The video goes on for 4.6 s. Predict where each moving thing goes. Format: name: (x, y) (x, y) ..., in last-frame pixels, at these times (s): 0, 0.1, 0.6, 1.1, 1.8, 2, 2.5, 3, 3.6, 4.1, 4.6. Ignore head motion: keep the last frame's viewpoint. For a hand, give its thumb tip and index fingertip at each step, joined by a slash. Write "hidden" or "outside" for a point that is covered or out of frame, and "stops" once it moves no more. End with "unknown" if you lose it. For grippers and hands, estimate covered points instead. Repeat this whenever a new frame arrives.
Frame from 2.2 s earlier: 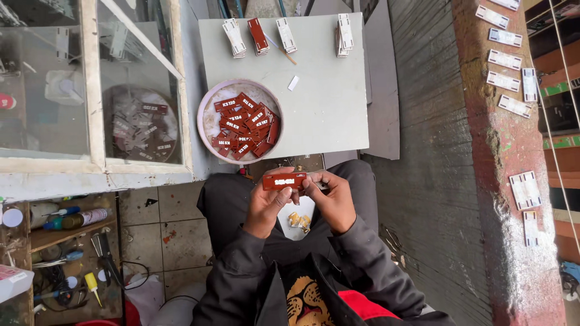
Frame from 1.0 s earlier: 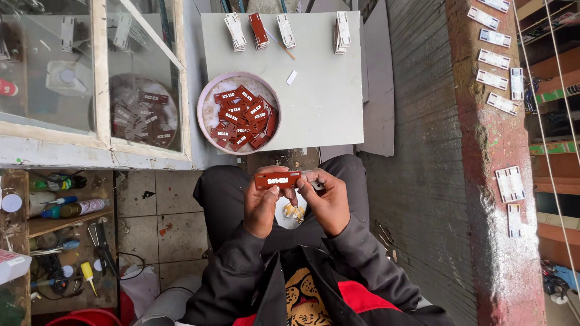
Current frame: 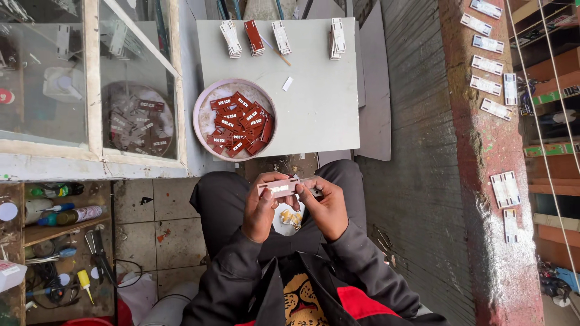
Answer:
red plastic tag with white lettering: (279, 188) (284, 187) (291, 186) (298, 188) (285, 187) (284, 186) (283, 186) (280, 184) (287, 180) stops
small grey rag: (314, 188) (317, 188) (306, 186) (306, 186) (322, 182) stops
left hand: (271, 190)/(287, 178) (283, 200)/(289, 176) (288, 196)/(293, 172) (294, 197)/(301, 175) (283, 193)/(292, 178) (285, 191)/(293, 182) (283, 192)/(290, 186) (285, 189)/(291, 184) (273, 186)/(287, 183) (290, 183)/(297, 168) (293, 182)/(296, 174)
right hand: (293, 184)/(296, 195) (301, 182)/(302, 192) (297, 193)/(301, 183) (298, 189)/(302, 186) (306, 186)/(306, 184) (304, 185)/(305, 184) (304, 186)/(305, 185) (301, 187)/(302, 186) (306, 182)/(307, 182) stops

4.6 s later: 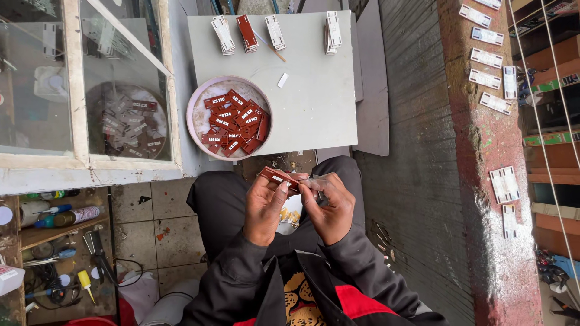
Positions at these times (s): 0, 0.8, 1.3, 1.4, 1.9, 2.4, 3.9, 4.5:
left hand: (288, 183)/(291, 174) (287, 184)/(289, 178) (287, 184)/(289, 178) (289, 187)/(289, 178) (286, 186)/(288, 178) (262, 176)/(272, 167) (292, 184)/(288, 170) (291, 184)/(287, 167)

